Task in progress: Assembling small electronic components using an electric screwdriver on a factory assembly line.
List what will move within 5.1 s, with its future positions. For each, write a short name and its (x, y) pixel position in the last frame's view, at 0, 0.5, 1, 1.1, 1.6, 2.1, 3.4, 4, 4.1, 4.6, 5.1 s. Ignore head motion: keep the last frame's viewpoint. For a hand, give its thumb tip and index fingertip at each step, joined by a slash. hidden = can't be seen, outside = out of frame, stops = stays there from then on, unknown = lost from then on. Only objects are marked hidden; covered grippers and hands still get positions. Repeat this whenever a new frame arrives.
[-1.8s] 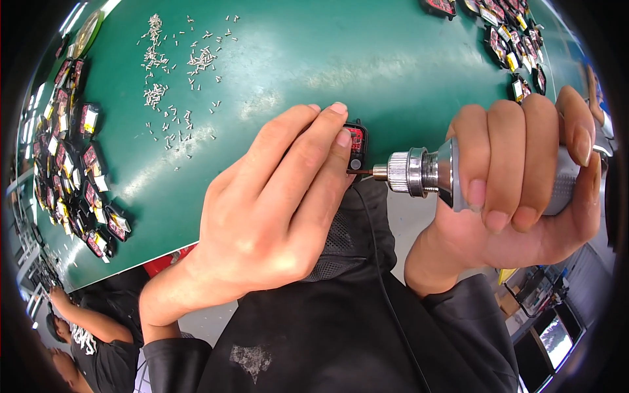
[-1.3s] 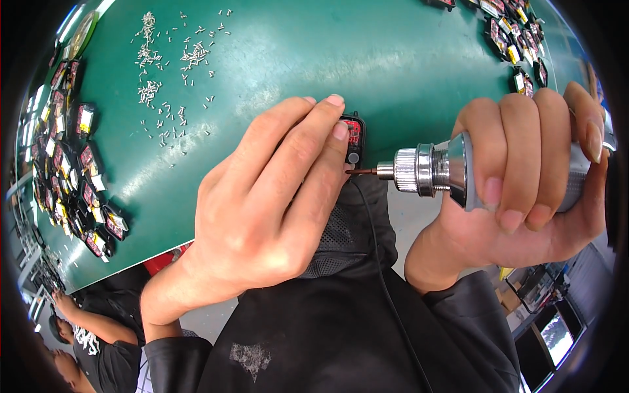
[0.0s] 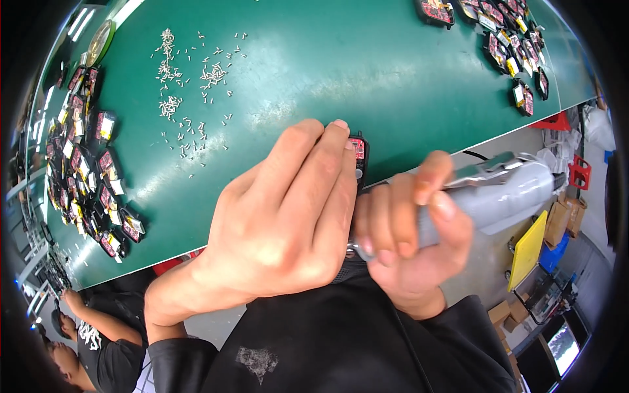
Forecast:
grey electric screwdriver: (457, 208) (468, 208) (498, 154) (484, 147) (465, 151) (574, 145) (502, 89) (512, 115) (506, 108) (499, 112) (499, 119)
left hand: (320, 172)/(338, 146) (314, 188)/(337, 146) (315, 192)/(337, 153) (312, 189)/(336, 151) (326, 187)/(343, 157) (332, 195)/(335, 165) (55, 91)/(51, 76) outside outside (150, 69)/(151, 51) (158, 65)/(156, 59)
right hand: (456, 198)/(434, 197) (470, 206)/(450, 193) (603, 170)/(582, 115) (592, 144)/(565, 99) (577, 94)/(546, 126) (505, 121)/(480, 102) (476, 82)/(466, 82) (501, 95)/(490, 97) (497, 93)/(486, 94) (504, 95)/(491, 95) (507, 97)/(497, 95)

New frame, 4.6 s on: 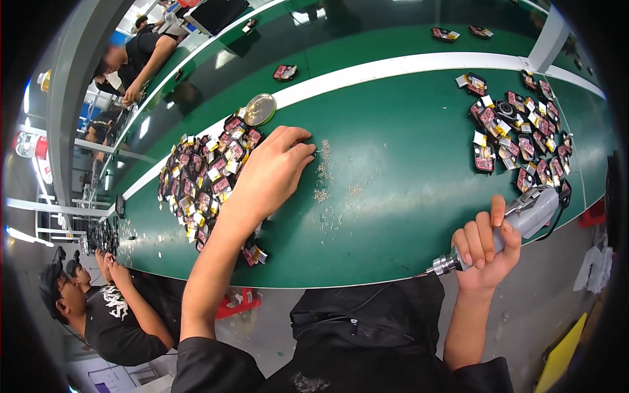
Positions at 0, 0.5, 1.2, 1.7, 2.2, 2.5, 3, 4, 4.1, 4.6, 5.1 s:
grey electric screwdriver: (503, 231) (503, 235) (503, 237) (502, 239) (487, 278) (472, 281) (473, 280) (490, 253) (494, 248) (498, 242) (502, 250)
black module with red circuit board: (285, 72) (285, 72) (285, 72) (285, 72) (285, 72) (285, 72) (285, 72) (285, 72) (285, 72) (224, 104) hidden
small silver screw: hidden hidden hidden hidden (388, 278) (376, 287) (378, 290) (395, 261) (407, 259) (402, 267) hidden
left hand: (307, 160)/(311, 148) (312, 159)/(313, 155) (315, 153)/(315, 146) (325, 209)/(332, 200) (378, 274)/(381, 270) (372, 284)/(382, 284) (378, 287)/(386, 288) (304, 226)/(316, 209) (237, 148)/(240, 136) (226, 103)/(217, 95) (405, 252)/(435, 229)
right hand: (508, 220)/(499, 221) (510, 221)/(503, 220) (511, 221)/(504, 223) (513, 219)/(506, 220) (541, 261)/(537, 254) (526, 267)/(522, 255) (526, 270)/(521, 253) (519, 236)/(512, 229) (513, 227)/(508, 223) (504, 224)/(497, 223) (503, 236)/(496, 238)

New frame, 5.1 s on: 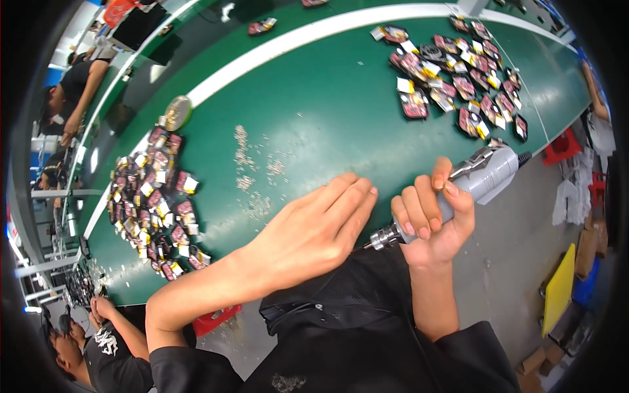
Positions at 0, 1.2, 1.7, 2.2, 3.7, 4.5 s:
grey electric screwdriver: (454, 198) (472, 218) (445, 189) (420, 194) (450, 185) (430, 223)
small silver screw: hidden (394, 233) (380, 209) hidden hidden hidden
left hand: (345, 223)/(370, 191) (348, 238)/(364, 214) (353, 231)/(363, 212) (350, 239)/(363, 216) (234, 134)/(236, 125) (300, 231)/(309, 217)
right hand: (452, 183)/(444, 187) (525, 199)/(510, 186) (490, 154)/(471, 154) (458, 159)/(444, 161) (450, 176)/(440, 175) (473, 191)/(458, 189)

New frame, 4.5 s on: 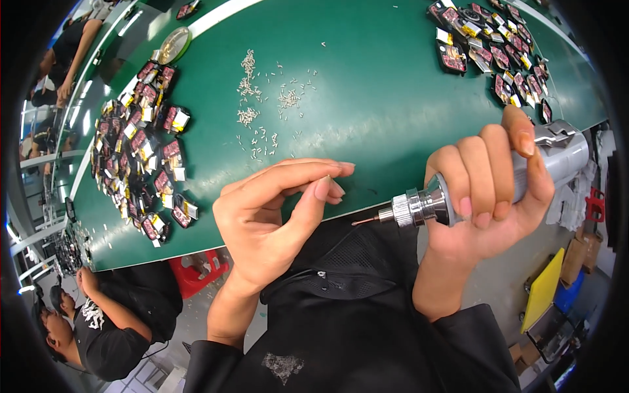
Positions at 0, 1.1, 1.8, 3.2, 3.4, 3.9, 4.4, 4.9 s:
grey electric screwdriver: (491, 184) (470, 195) (477, 202) (482, 157) (484, 169) (486, 202) (455, 205) (463, 198)
black module with red circuit board: (187, 10) hidden hidden (163, 50) (167, 40) (391, 162) (405, 172) (405, 170)
small silver screw: (329, 178) (342, 223) (352, 217) (364, 203) (367, 218) (373, 263) (391, 233) (408, 201)
left hand: (320, 179)/(332, 163) (339, 220)/(350, 222) (349, 216)/(350, 219) (158, 50)/(151, 51) (160, 40)/(160, 24) (366, 174)/(398, 137) (370, 184)/(397, 155) (366, 204)/(393, 163)
right hand: (539, 155)/(527, 148) (550, 174)/(537, 150) (559, 186)/(545, 158) (486, 137)/(479, 137) unknown

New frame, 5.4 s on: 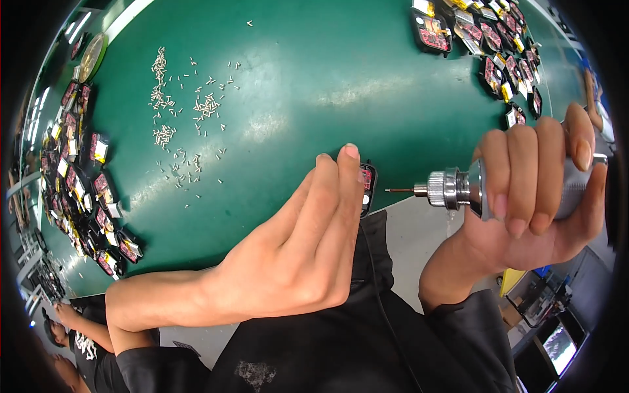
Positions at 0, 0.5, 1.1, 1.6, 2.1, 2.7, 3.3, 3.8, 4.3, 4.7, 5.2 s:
grey electric screwdriver: (516, 189) (483, 166) (517, 173) (482, 161) (477, 161) (479, 171) (494, 243) (491, 248) (480, 222) (479, 170) (484, 171)
black module with red circuit board: (78, 46) (78, 46) (78, 46) (78, 46) (78, 46) (78, 46) (78, 46) (78, 46) (78, 46) (78, 46) (40, 114)
small silver screw: (387, 191) (370, 179) hidden hidden hidden hidden hidden hidden hidden hidden hidden
small silver screw: hidden hidden hidden hidden hidden hidden (289, 263) (296, 270) (288, 236) (334, 198) (318, 222)
left hand: (317, 198)/(333, 178) (324, 198)/(336, 180) (320, 235)/(335, 187) (72, 199)/(50, 177) (156, 67)/(160, 51) (167, 113)/(162, 104) (286, 242)/(303, 237) (296, 253)/(292, 237) (262, 206)/(268, 186) unknown
right hand: (600, 179)/(581, 159) (571, 137)/(549, 128) (548, 195)/(528, 161) (514, 141)/(501, 134) (486, 143)/(469, 141) (486, 143)/(472, 148) (589, 233)/(583, 215) (587, 245)/(584, 219) (579, 206)/(571, 176) (500, 140)/(493, 141) (488, 147)/(476, 146)

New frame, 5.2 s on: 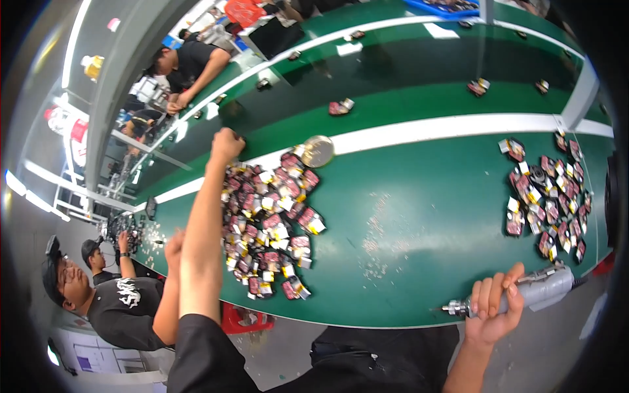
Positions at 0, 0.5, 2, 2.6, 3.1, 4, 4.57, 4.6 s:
grey electric screwdriver: (511, 295) (500, 320) (495, 300) (485, 303) (522, 297) (509, 293) stops
black module with red circuit board: (237, 138) (438, 286) (450, 308) (450, 299) (245, 261) hidden hidden hidden
small silver screw: (430, 309) (423, 336) (447, 298) hidden hidden hidden hidden hidden
left hand: (239, 139)/(235, 138) (415, 298)/(442, 279) (420, 314)/(437, 299) (417, 314)/(434, 295) (243, 259)/(239, 242) (366, 193)/(370, 184) (361, 196)/(358, 191) (358, 199)/(355, 193)
right hand: (515, 283)/(510, 283) (508, 315)/(503, 314) (532, 291)/(518, 284) (498, 288)/(495, 293) (540, 286)/(541, 276) (514, 286)/(509, 282) stops

